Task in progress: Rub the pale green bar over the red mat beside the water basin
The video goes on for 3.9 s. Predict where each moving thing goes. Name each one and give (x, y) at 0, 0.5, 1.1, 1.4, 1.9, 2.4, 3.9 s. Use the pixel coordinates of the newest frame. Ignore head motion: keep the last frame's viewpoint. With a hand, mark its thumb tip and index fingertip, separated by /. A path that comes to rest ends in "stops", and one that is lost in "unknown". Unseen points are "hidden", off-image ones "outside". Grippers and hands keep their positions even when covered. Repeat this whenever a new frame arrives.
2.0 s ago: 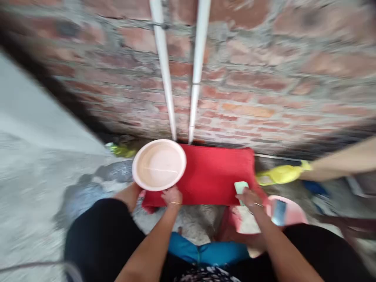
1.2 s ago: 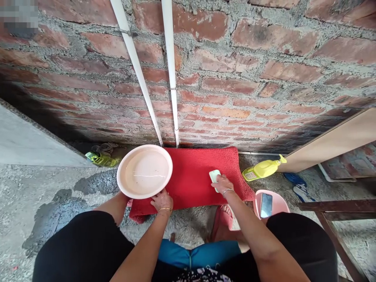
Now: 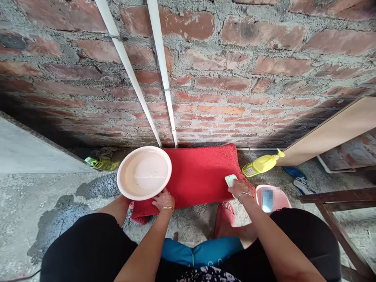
pale green bar: (232, 183) (187, 168) (227, 165) (185, 163) (225, 163) (179, 160) (225, 155)
left hand: (167, 194)/(163, 188) (179, 193)/(166, 185) (178, 195)/(166, 185) stops
right hand: (231, 189)/(233, 184) (186, 176)/(188, 168) (222, 169)/(228, 168) (184, 171)/(187, 164) (221, 167)/(228, 164) (177, 167)/(181, 161) (220, 158)/(227, 156)

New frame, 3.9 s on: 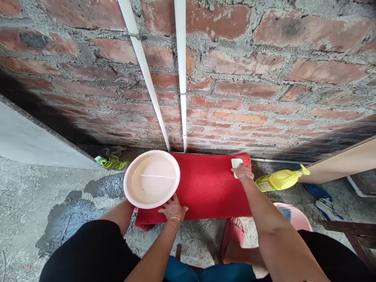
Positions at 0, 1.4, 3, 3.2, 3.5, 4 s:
pale green bar: (237, 165) (233, 169) (231, 160) (252, 170) (195, 168) (223, 170)
right hand: (232, 168)/(239, 166) (220, 170)/(226, 170) (229, 166)/(235, 165) (243, 170)/(251, 172) (192, 173)/(197, 171) (220, 176)/(225, 174)

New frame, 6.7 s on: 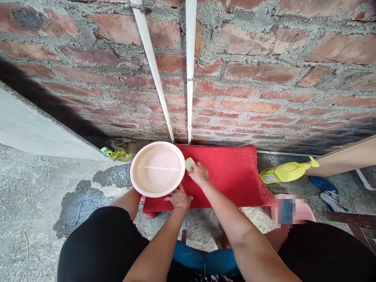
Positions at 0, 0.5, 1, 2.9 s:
pale green bar: (190, 165) (252, 169) (192, 154) (209, 186)
right hand: (189, 172)/(194, 168) (244, 170)/(250, 172) (191, 162)/(195, 158) (207, 195)/(213, 190)

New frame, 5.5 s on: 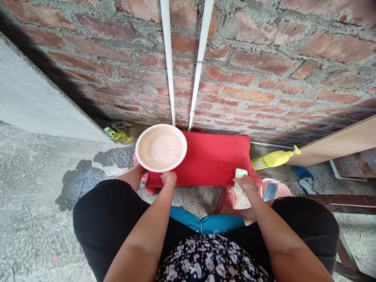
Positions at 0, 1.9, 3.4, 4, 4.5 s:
pale green bar: (241, 176) (244, 167) (209, 154) (235, 159) (200, 149)
left hand: (173, 174)/(170, 173) (175, 174)/(177, 174) (187, 179)/(175, 170) stops
right hand: (232, 178)/(238, 179) (237, 169)/(244, 170) (207, 161)/(211, 158) (231, 165)/(237, 163) (196, 155)/(201, 152)

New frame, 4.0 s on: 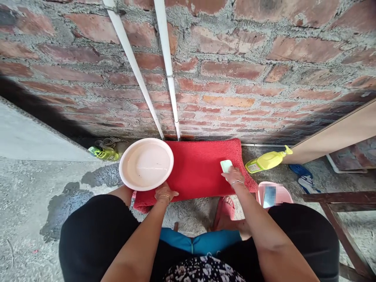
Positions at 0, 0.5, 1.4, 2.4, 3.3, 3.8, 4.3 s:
pale green bar: (227, 167) (189, 159) (207, 156) (200, 149) (209, 147) (188, 148) hidden
right hand: (223, 173)/(229, 170) (185, 167)/(190, 163) (202, 161)/(208, 160) (196, 155)/(201, 153) (205, 152)/(210, 150) (187, 156)/(190, 151) unknown

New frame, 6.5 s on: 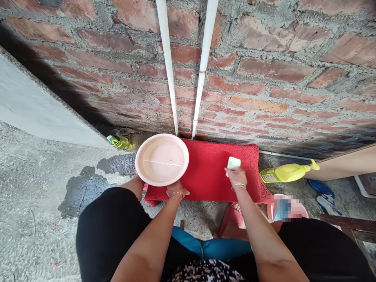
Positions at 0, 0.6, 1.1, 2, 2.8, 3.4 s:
pale green bar: (233, 164) (210, 167) (251, 175) (248, 160) (219, 166) (218, 177)
right hand: (226, 169)/(230, 171) (207, 175)/(212, 172) (243, 177)/(248, 181) (243, 165)/(248, 164) (216, 173)/(220, 170) (217, 185)/(221, 183)

